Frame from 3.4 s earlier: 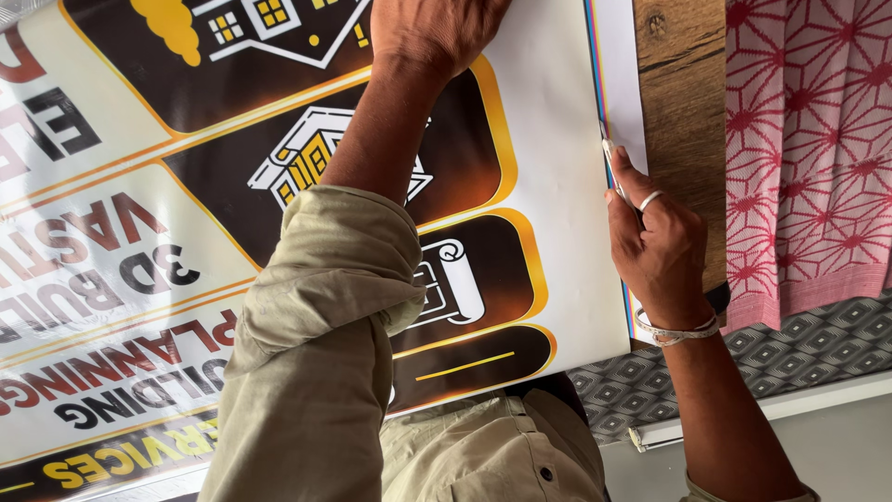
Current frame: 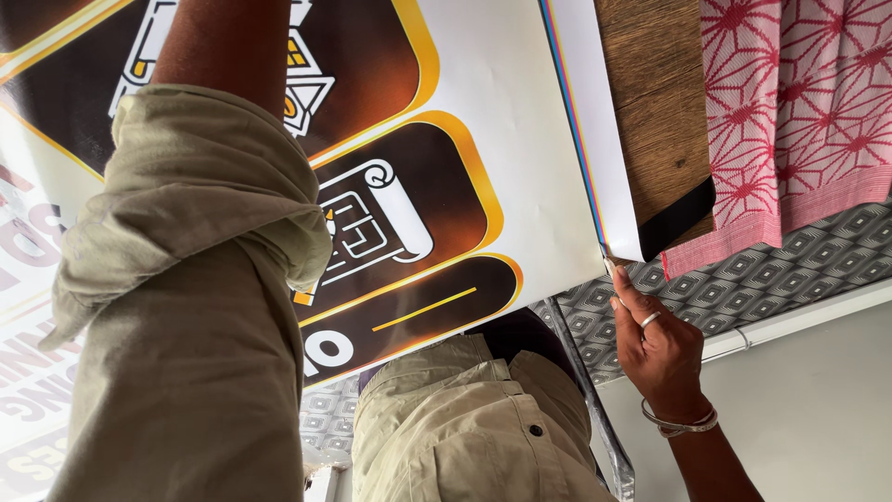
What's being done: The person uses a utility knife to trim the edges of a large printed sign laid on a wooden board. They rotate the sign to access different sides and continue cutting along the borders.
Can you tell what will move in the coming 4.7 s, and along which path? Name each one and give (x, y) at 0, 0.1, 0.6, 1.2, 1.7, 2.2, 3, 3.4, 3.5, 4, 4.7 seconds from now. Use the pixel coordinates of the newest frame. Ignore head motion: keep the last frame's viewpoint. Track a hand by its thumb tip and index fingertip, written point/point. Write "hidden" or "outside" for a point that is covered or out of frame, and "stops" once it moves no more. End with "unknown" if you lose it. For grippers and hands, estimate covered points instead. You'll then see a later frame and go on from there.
large printed sign: (314, 160) (314, 160) (314, 160) (149, 198) (54, 229) outside outside outside outside outside outside
white utility knife: (609, 262) (609, 267) (658, 305) outside (524, 261) (168, 337) outside outside outside outside outside
right hand: (616, 302)/(621, 269) (617, 308)/(621, 274) (649, 320)/(663, 285) (843, 217)/(855, 206) (530, 263)/(524, 235) (178, 343)/(152, 324) outside outside outside outside outside

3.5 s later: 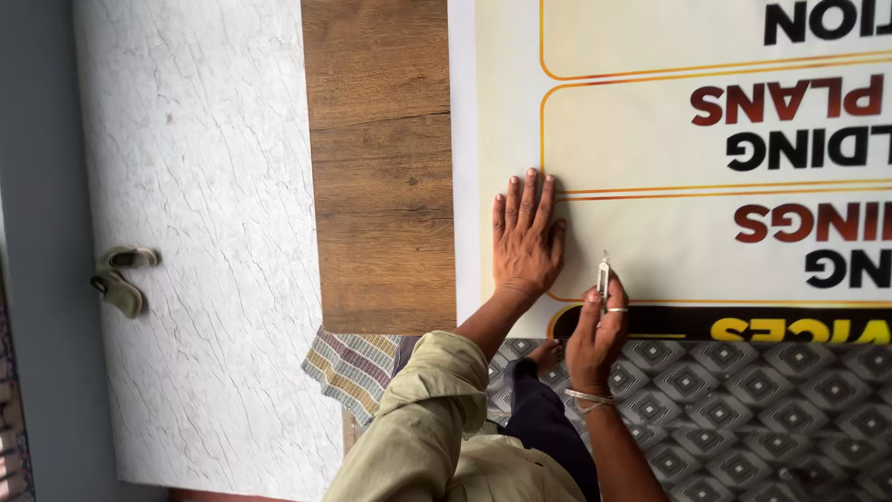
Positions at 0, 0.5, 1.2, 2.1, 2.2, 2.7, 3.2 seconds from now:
large printed sign: (690, 160) (626, 169) (601, 133) stops
white utility knife: (604, 279) (580, 259) outside outside outside (455, 6) (459, 36)
left hand: (563, 226)/(550, 177) (445, 64)/(446, 11) (439, 50)/outside stops
right hand: (593, 292)/(605, 271) (565, 269)/(576, 256) (452, 14)/outside (454, 8)/outside (453, 8)/outside (455, 26)/(460, 1) (458, 57)/(464, 33)

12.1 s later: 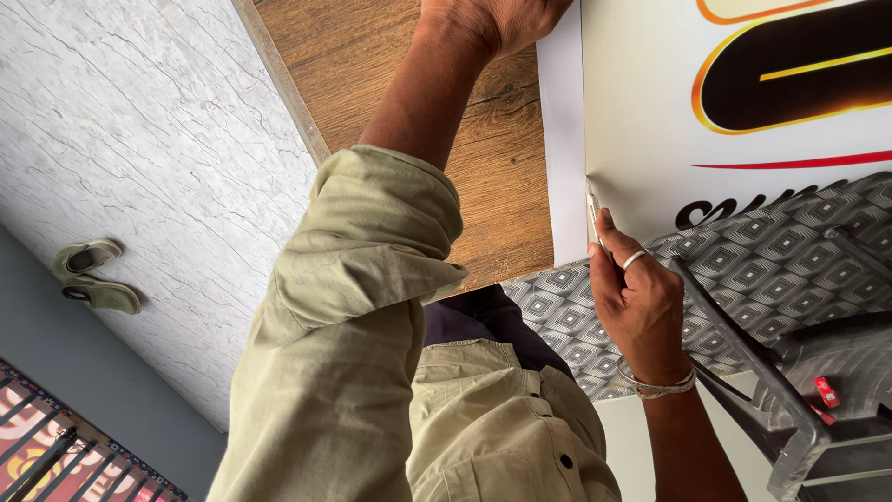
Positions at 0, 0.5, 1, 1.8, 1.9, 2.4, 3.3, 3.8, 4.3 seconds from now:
large printed sign: (732, 98) (732, 98) (732, 98) outside outside outside outside outside outside
white utility knife: (594, 216) (607, 260) (724, 448) outside outside outside outside outside outside
plain white paper strip: (563, 139) (548, 134) (535, 130) outside outside outside outside outside hidden
right hand: (594, 247)/(601, 216) (606, 293)/(614, 260) (711, 424)/(701, 443) outside outside outside outside outside outside

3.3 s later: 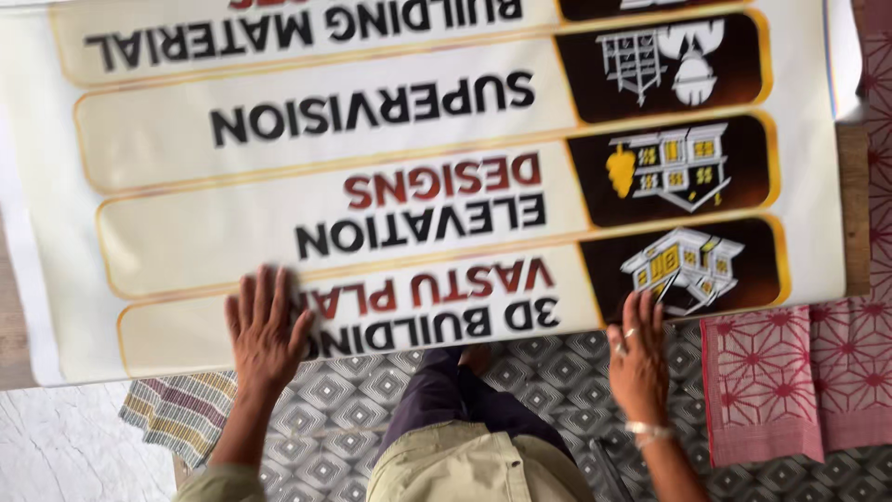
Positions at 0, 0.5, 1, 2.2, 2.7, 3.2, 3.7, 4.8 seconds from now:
large printed sign: (425, 174) (439, 136) (437, 65) outside outside outside stops
white utility knife: (620, 349) (694, 198) (743, 191) (872, 57) outside outside outside outside
left hand: (308, 313)/(279, 271) (371, 146)/(331, 104) (361, 122)/(335, 98) outside outside outside outside outside
right hand: (610, 327)/(634, 291) (679, 182)/(705, 142) (725, 166)/(729, 151) (838, 50)/(835, 56) outside outside outside outside

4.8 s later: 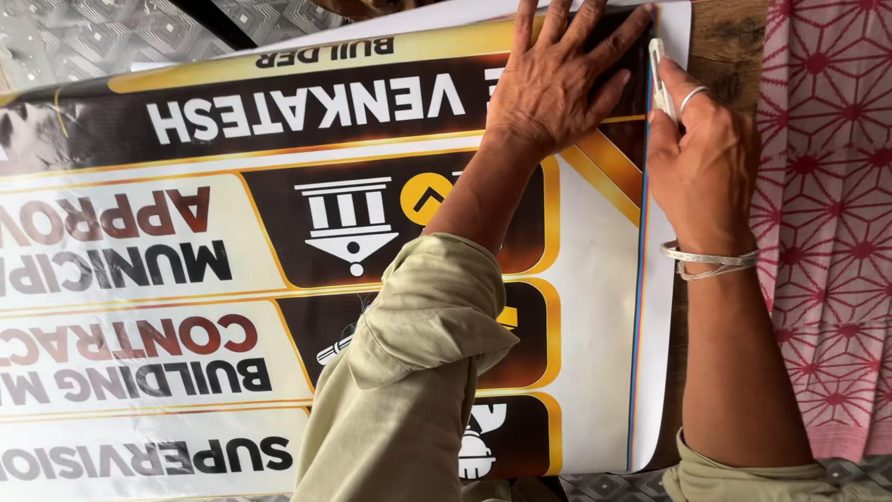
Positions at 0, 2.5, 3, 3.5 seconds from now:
white utility knife: (659, 77) (647, 236) (646, 268) (648, 275)
right hand: (655, 113)/(667, 67) (647, 270)/(655, 230) (647, 301)/(655, 266) (649, 307)/(657, 269)

